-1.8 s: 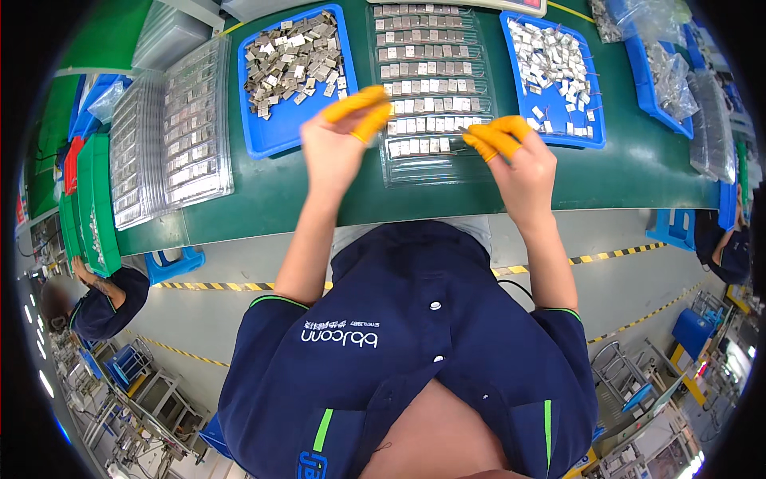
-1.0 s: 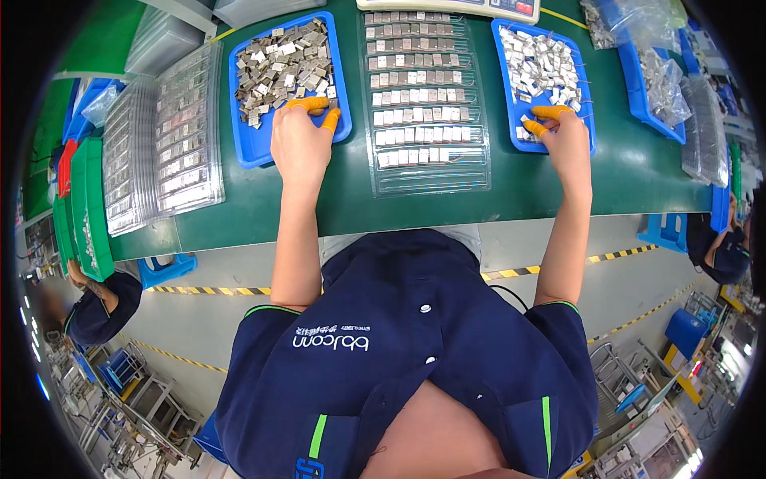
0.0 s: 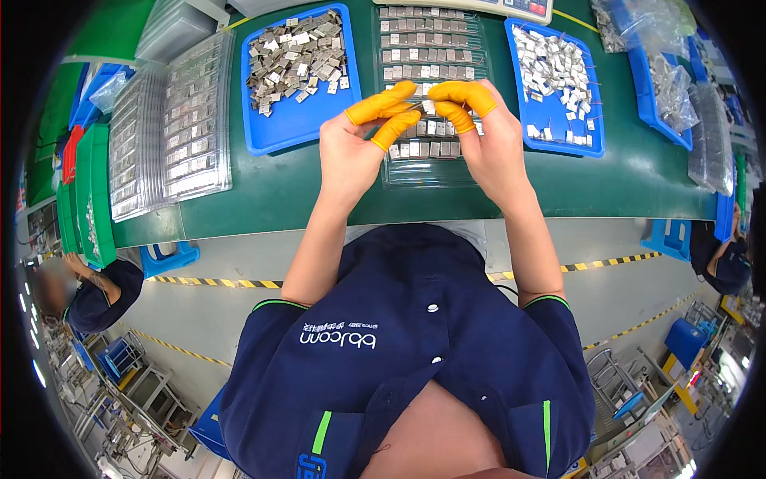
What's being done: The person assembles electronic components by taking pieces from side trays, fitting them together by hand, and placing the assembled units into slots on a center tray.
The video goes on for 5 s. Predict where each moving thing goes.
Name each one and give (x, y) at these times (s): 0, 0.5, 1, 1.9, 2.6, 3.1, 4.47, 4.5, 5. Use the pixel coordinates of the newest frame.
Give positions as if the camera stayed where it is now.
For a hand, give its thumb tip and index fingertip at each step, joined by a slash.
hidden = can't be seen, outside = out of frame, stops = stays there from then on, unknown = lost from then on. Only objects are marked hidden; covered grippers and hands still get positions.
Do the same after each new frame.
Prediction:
small metal shell: (413, 104) (418, 115) (428, 139) (465, 149) stops
small white connector insert: (429, 102) (424, 114) (434, 139) hidden hidden hidden hidden hidden hidden
small metal shell: hidden hidden hidden hidden (340, 93) (343, 85) (437, 133) (439, 136) (438, 124)
small white connector insert: hidden hidden hidden hidden hidden (547, 95) (447, 139) (447, 141) (448, 133)
left hand: (408, 119)/(408, 97) (406, 130)/(406, 111) (412, 147)/(413, 129) (325, 94)/(313, 84) (331, 95)/(330, 84) (333, 89)/(329, 75) (426, 134)/(423, 115) stops
right hand: (451, 112)/(442, 92) (446, 125)/(438, 109) (444, 145)/(442, 126) (487, 157)/(487, 144) (540, 103)/(547, 96) (556, 108)/(562, 94) (463, 146)/(463, 129) (464, 148)/(463, 132) (453, 138)/(456, 124)

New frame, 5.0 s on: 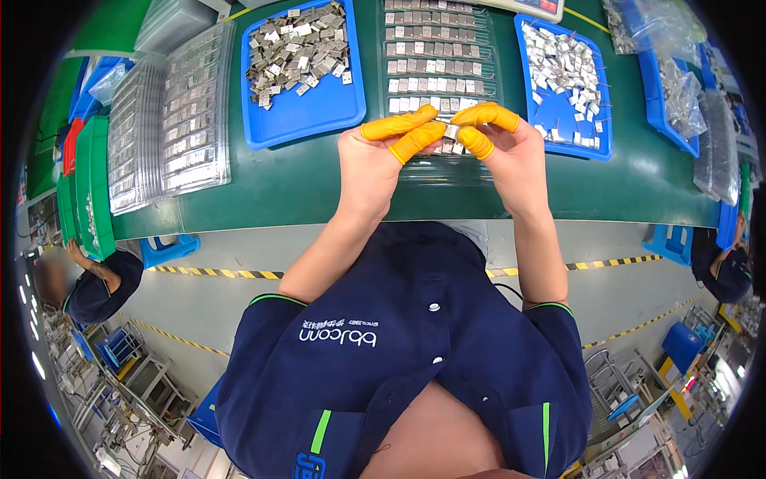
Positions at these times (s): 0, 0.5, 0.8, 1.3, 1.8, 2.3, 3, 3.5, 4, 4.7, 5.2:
small metal shell: (442, 120) (443, 131) (446, 122) (446, 119) (459, 134) (470, 155) (480, 147) stops
left hand: (433, 132)/(432, 113) (433, 142)/(432, 121) (436, 132)/(436, 112) (434, 133)/(435, 112) (452, 130)/(454, 129) (444, 156)/(447, 151) (397, 114)/(399, 116) (297, 102)/(288, 95) (344, 86)/(329, 75) (342, 71)/(333, 59) (335, 86)/(332, 72)
right hand: (457, 135)/(460, 121) (450, 137)/(456, 120) (457, 136)/(452, 121) (457, 138)/(457, 120) (473, 146)/(471, 123) (490, 162)/(481, 137) (495, 155)/(497, 149) (561, 125)/(563, 112) (548, 108)/(554, 100) (558, 118)/(565, 110) (564, 114)/(570, 104)

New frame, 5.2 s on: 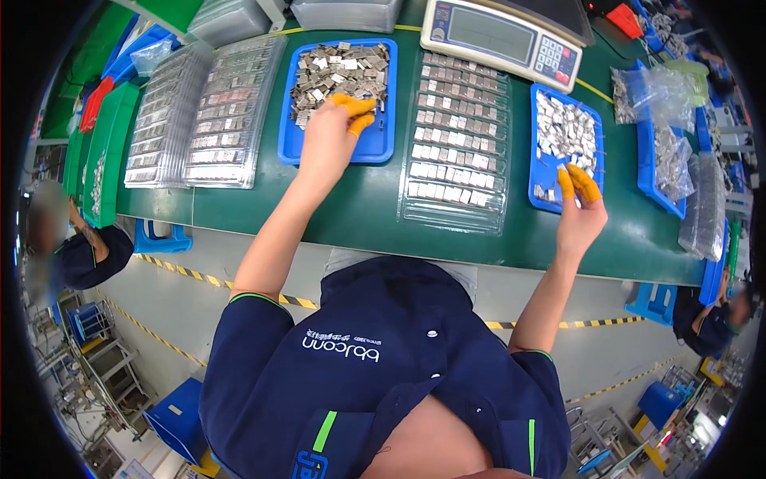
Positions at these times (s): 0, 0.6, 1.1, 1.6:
small metal shell: (375, 109) (458, 152) (464, 192) (474, 207)
small white connector insert: (563, 168) (470, 159) (470, 196) hidden
left hand: (371, 122)/(370, 108) (449, 166)/(448, 142) (460, 199)/(457, 173) (464, 210)/(467, 201)
right hand: (562, 177)/(569, 169) (475, 179)/(482, 157) (463, 211)/(470, 190) (475, 219)/(490, 198)

